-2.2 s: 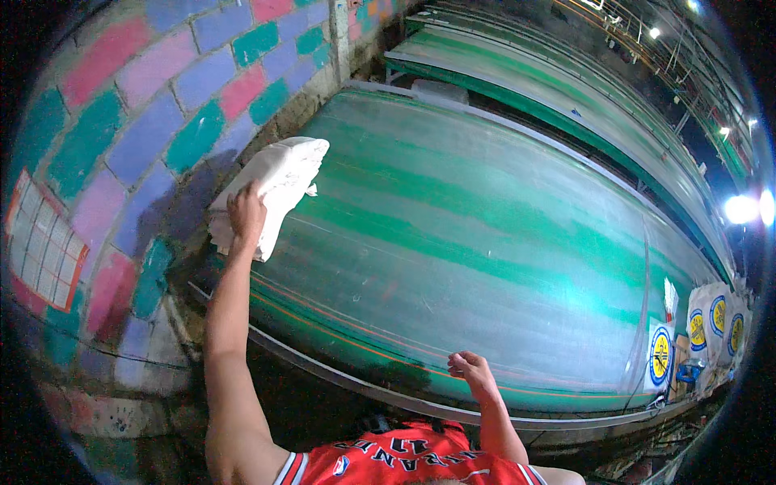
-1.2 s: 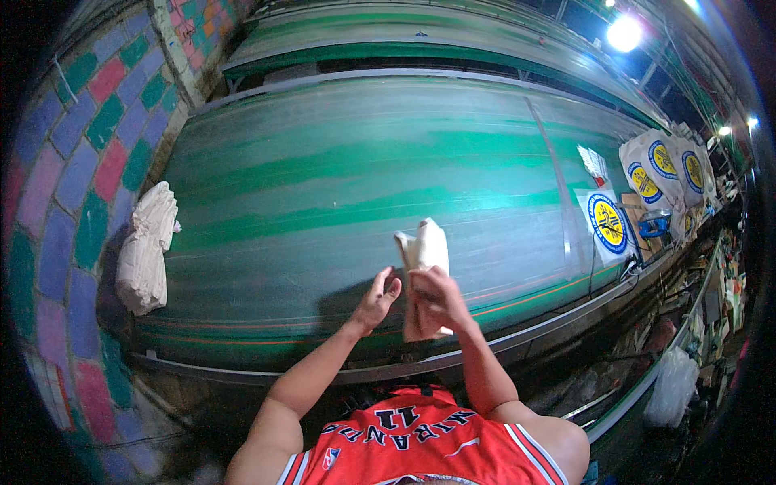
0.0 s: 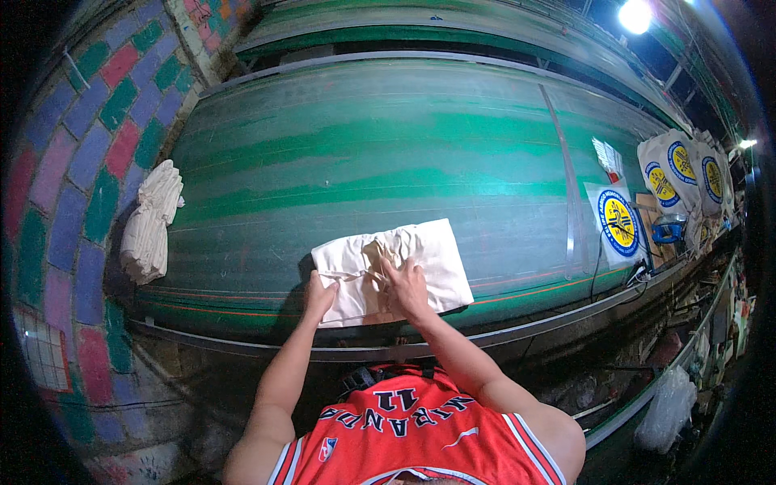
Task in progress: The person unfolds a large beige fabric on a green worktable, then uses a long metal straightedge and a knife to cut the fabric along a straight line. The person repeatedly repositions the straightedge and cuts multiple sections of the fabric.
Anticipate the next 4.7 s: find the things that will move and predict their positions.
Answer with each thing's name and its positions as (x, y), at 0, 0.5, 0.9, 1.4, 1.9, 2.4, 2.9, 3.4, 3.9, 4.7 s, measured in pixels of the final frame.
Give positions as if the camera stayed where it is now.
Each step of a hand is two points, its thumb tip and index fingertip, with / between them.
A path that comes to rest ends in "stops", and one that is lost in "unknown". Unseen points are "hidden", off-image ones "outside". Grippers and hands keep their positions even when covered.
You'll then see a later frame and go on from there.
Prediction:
beige drawstring fabric: (392, 273) (394, 277) (393, 277) (390, 262) (390, 244) (395, 244) (394, 243) (389, 254) (388, 260) (383, 253)
left hand: (333, 284)/(321, 274) (280, 284)/(273, 276) (308, 317)/(304, 294) (277, 211)/(281, 212) (335, 288)/(331, 277) (301, 248)/(294, 243) (300, 251)/(298, 247) (295, 316)/(294, 314) (346, 316)/(349, 303) (276, 182)/(274, 176)
right hand: (389, 289)/(390, 260) (519, 270)/(522, 258) (463, 307)/(462, 287) (491, 182)/(488, 176) (478, 263)/(482, 253) (491, 271)/(492, 267) (491, 269)/(489, 260) (509, 294)/(509, 295) (462, 301)/(471, 295) (508, 195)/(513, 186)

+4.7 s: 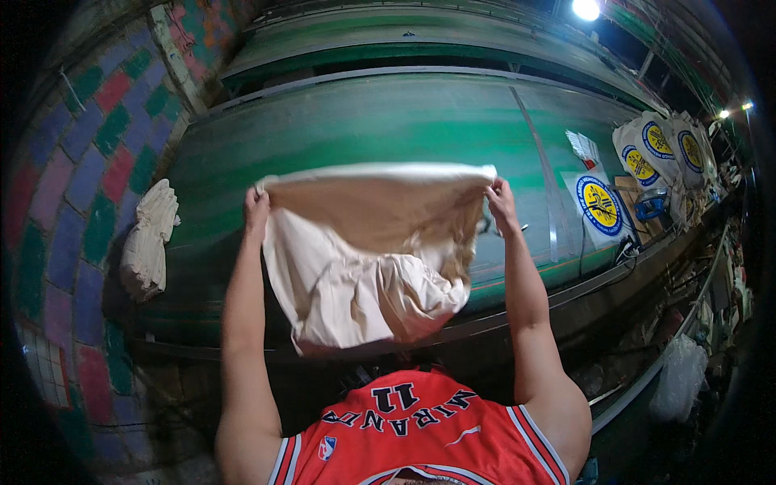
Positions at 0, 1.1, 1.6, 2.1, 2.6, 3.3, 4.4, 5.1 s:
beige drawstring fabric: (373, 252) (374, 236) (373, 241) (373, 241) (376, 240) (376, 257) (369, 254) (368, 251)
left hand: (269, 193)/(267, 189) (417, 278)/(407, 292) (426, 276)/(425, 275) (426, 274)/(428, 265) (410, 243)/(415, 244) (269, 290)/(262, 280) (232, 264)/(219, 250) (354, 288)/(360, 284)
right hand: (486, 187)/(490, 180) (457, 273)/(466, 264) (452, 252)/(448, 238) (433, 259)/(444, 242) (454, 245)/(464, 223) (502, 271)/(507, 244) (497, 223)/(502, 215) (377, 274)/(380, 285)

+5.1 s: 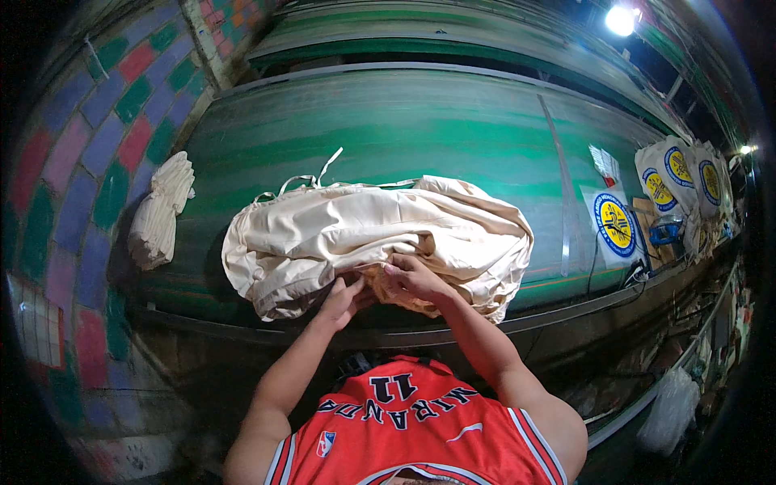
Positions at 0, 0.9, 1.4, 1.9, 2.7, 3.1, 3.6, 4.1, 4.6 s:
beige drawstring fabric: (378, 242) (368, 264) (374, 264) (372, 239) (378, 261) (373, 252) (382, 271) (375, 270) (376, 281)
left hand: (360, 278)/(366, 274) (198, 298)/(188, 294) (283, 247)/(283, 248) (159, 255)/(153, 255) (294, 264)/(297, 257) (227, 196)/(228, 201) (305, 257)/(303, 256) (272, 219)/(274, 222) (296, 254)/(287, 236)
right hand: (385, 266)/(386, 278) (549, 250)/(551, 254) (445, 240)/(448, 234) (585, 200)/(581, 198) (468, 242)/(469, 238) (509, 190)/(508, 196) (456, 236)/(460, 231) (410, 292)/(412, 279) (446, 222)/(447, 219)

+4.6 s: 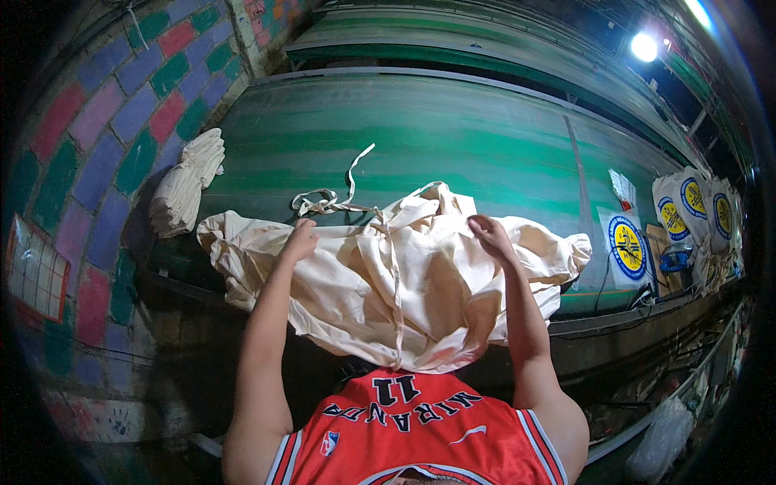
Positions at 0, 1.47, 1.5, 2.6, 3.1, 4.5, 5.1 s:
beige drawstring fabric: (395, 273) (393, 221) (393, 220) (396, 237) (391, 202) (364, 191) (360, 193)
left hand: (320, 238)/(313, 220) (378, 230)/(377, 221) (387, 231)/(384, 221) (350, 199)/(351, 173) (254, 179)/(253, 177) (234, 102)/(241, 99) (208, 152)/(210, 151)
right hand: (469, 223)/(470, 221) (468, 227)/(470, 207) (457, 230)/(458, 209) (435, 227)/(433, 224) (571, 218)/(572, 222) (455, 198)/(460, 167) (515, 142)/(520, 148)

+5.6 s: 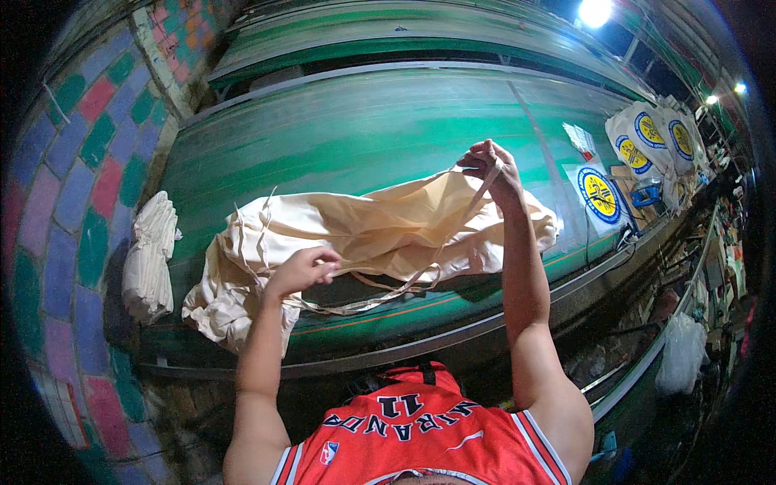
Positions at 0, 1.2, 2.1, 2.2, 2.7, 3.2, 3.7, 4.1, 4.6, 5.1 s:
beige drawstring fabric: (370, 240) (374, 231) (378, 234) (385, 233) (416, 228) (422, 233) (417, 235) (413, 236) (410, 235) (408, 232)
long metal straightedge: (546, 155) (546, 155) (546, 155) (546, 155) (546, 155) (546, 155) (548, 176) (527, 181) (541, 198) (545, 233)
left hand: (334, 269)/(338, 264) (329, 420)/(329, 425) (315, 291)/(313, 288) (342, 257)/(344, 247) (428, 218)/(432, 220) (441, 236)/(443, 235) (432, 243)/(435, 237) (430, 245)/(433, 238) (434, 244)/(437, 237) (424, 235)/(423, 237)
right hand: (492, 141)/(472, 150) (447, 127)/(445, 129) (425, 198)/(424, 196) (419, 208)/(413, 202) (487, 231)/(485, 213) (568, 235)/(573, 230) (554, 249)/(553, 248) (536, 208)/(524, 216) (550, 212)/(543, 208) (547, 233)/(545, 233)

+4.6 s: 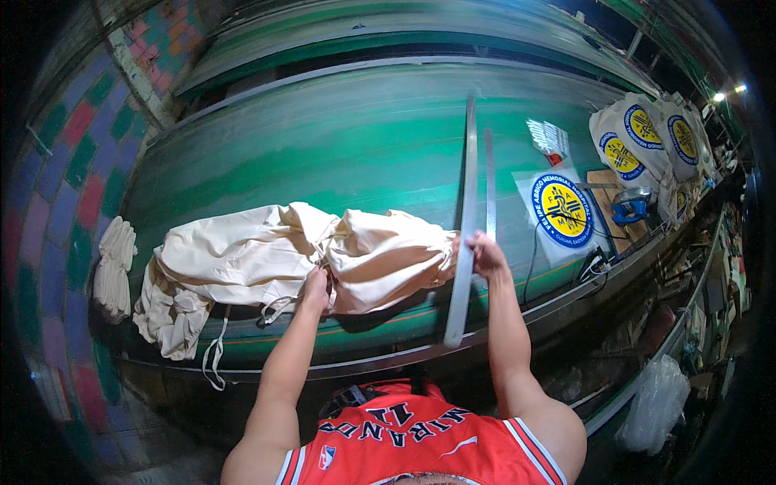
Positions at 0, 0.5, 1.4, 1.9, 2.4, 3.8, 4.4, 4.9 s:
beige drawstring fabric: (301, 261) (293, 260) (277, 259) (278, 256) (274, 256) (265, 221) (265, 199) (263, 190)
long metal straightedge: (468, 218) (455, 267) (285, 325) (285, 324) (304, 310) (321, 248) (311, 230) (280, 210)
left hand: (328, 271)/(332, 263) (310, 263)/(308, 265) (264, 176)/(269, 171) (267, 166)/(271, 160) (265, 189)/(272, 181) (309, 283)/(316, 283) (313, 295)/(313, 297) (300, 262)/(300, 259)
right hand: (468, 239)/(462, 233) (451, 268)/(450, 268) (347, 439)/(350, 431) (358, 439)/(359, 433) (359, 408)/(362, 404) (310, 246)/(314, 253) (303, 216)/(309, 215) (305, 296)/(304, 292)

